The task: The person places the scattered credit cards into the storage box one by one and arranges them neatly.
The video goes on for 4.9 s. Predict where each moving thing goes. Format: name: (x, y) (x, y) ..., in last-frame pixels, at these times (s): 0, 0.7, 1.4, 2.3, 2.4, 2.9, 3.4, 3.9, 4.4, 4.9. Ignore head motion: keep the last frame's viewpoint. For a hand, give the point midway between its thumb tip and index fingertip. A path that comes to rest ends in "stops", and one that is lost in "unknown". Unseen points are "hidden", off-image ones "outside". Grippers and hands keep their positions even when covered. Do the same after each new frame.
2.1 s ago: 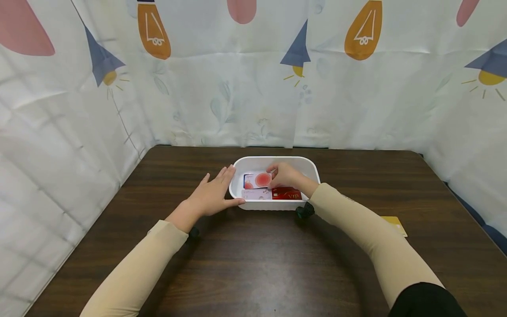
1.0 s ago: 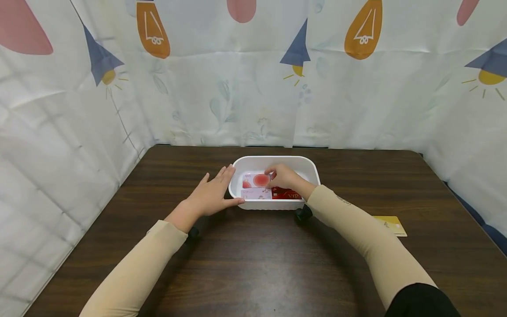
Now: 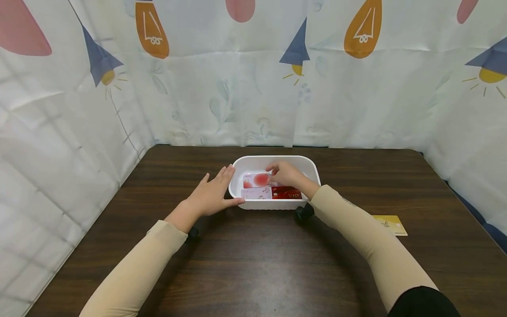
right hand: (259, 176) (272, 170) (301, 177) (347, 193) (353, 197) (375, 211) (388, 221) (393, 228) stops

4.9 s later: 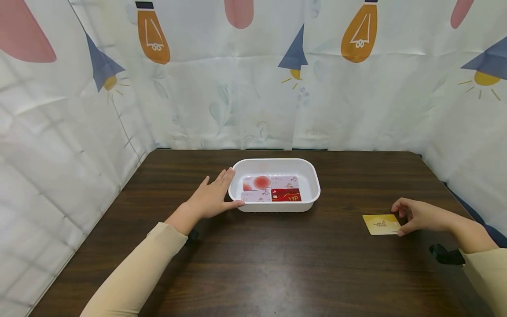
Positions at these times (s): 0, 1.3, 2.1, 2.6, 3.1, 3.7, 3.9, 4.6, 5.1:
yellow-gold card: (383, 225) (381, 225) (380, 225) (380, 225) (380, 226) (382, 224) (386, 223) (388, 203) (377, 183)
right hand: (392, 226) (390, 225) (387, 222) (386, 222) (385, 222) (389, 217) (391, 214) (397, 196) (388, 178)

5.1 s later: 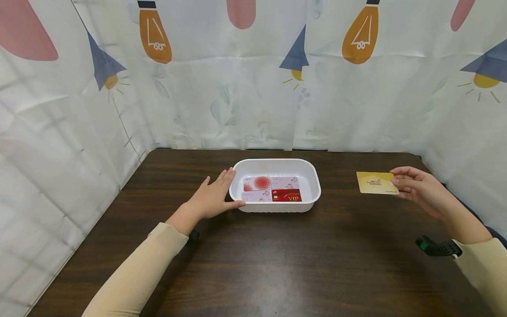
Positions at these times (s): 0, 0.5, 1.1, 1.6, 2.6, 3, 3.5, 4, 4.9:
yellow-gold card: (378, 183) (356, 172) (322, 167) (294, 168) (262, 184) (258, 190) (257, 192) (257, 192) (256, 197)
right hand: (388, 178) (366, 167) (329, 162) (302, 165) (266, 178) (261, 184) (257, 187) (257, 193) (259, 198)

